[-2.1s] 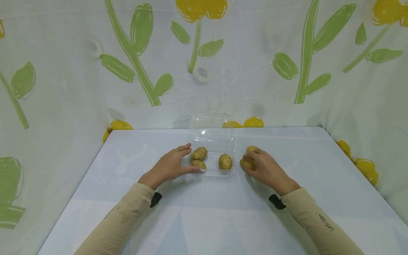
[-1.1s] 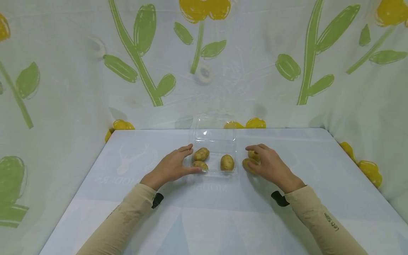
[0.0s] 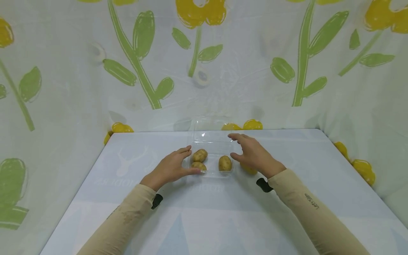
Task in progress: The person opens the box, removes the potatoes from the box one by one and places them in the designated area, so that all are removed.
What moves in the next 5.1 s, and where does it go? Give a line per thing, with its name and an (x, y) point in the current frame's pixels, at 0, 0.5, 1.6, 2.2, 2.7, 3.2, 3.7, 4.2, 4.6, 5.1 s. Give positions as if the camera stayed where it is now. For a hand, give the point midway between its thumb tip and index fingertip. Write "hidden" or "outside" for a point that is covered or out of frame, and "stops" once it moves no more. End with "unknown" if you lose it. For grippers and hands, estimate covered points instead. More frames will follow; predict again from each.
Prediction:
round yellow-brown potato: (225, 164) (225, 164) (222, 163) (219, 163) (217, 161) (216, 161) (216, 154) (228, 151) (246, 149) (265, 150)
right hand: (228, 147) (219, 152) (217, 162) (213, 163) (212, 162) (210, 162) (211, 155) (222, 154) (240, 152) (262, 152)

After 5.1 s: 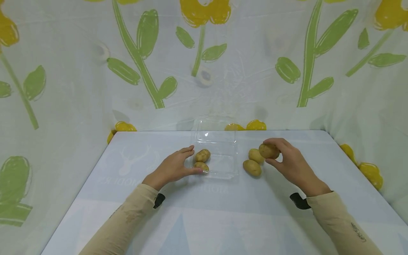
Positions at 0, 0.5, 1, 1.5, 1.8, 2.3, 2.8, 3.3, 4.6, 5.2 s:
round yellow-brown potato: (269, 151) (274, 157) (273, 164) stops
right hand: (266, 153) (270, 160) (270, 167) (270, 168) (270, 166) (270, 166) (267, 160) (247, 153) (209, 149) (200, 156)

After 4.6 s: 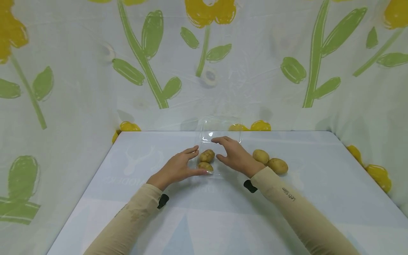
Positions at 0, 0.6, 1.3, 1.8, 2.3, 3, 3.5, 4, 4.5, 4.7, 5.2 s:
oblong speckled potato: (207, 156) (207, 156) (207, 157) (210, 159) (214, 160) (216, 161) (215, 159) (220, 153) (236, 147) (242, 148) (264, 148)
right hand: (213, 150) (204, 157) (205, 160) (208, 161) (211, 163) (211, 164) (212, 161) (216, 155) (231, 149) (238, 150) (261, 151)

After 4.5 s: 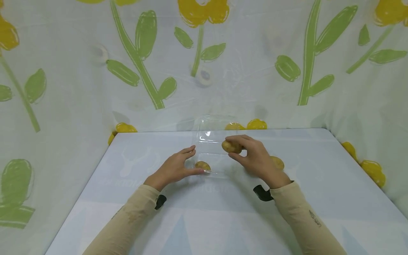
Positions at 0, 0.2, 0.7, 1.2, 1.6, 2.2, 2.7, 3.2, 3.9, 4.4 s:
oblong speckled potato: (231, 146) (237, 146) (259, 146) (280, 152) (290, 161) (296, 167) (295, 170) stops
right hand: (227, 148) (233, 149) (256, 149) (277, 155) (287, 163) (292, 168) (291, 171) (290, 171) (291, 171) (292, 167)

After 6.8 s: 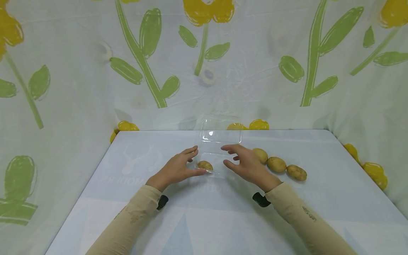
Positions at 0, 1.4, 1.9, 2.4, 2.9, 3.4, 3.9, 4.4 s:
small yellow-brown potato: (205, 166) (205, 166) (204, 165) (208, 164) (213, 160) (215, 161) (216, 159) (218, 153)
right hand: (221, 156) (203, 163) (201, 165) (203, 164) (207, 161) (210, 162) (209, 160) (212, 154)

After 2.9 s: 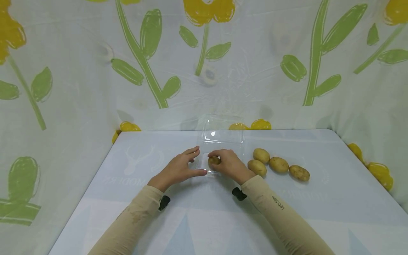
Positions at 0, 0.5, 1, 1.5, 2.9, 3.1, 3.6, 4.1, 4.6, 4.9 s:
small yellow-brown potato: (214, 161) (216, 161) (217, 160) (219, 154) (280, 157) (285, 161) (287, 173) (283, 180) stops
right hand: (208, 162) (211, 162) (211, 161) (214, 154) (276, 159) (281, 162) (282, 174) (278, 182) stops

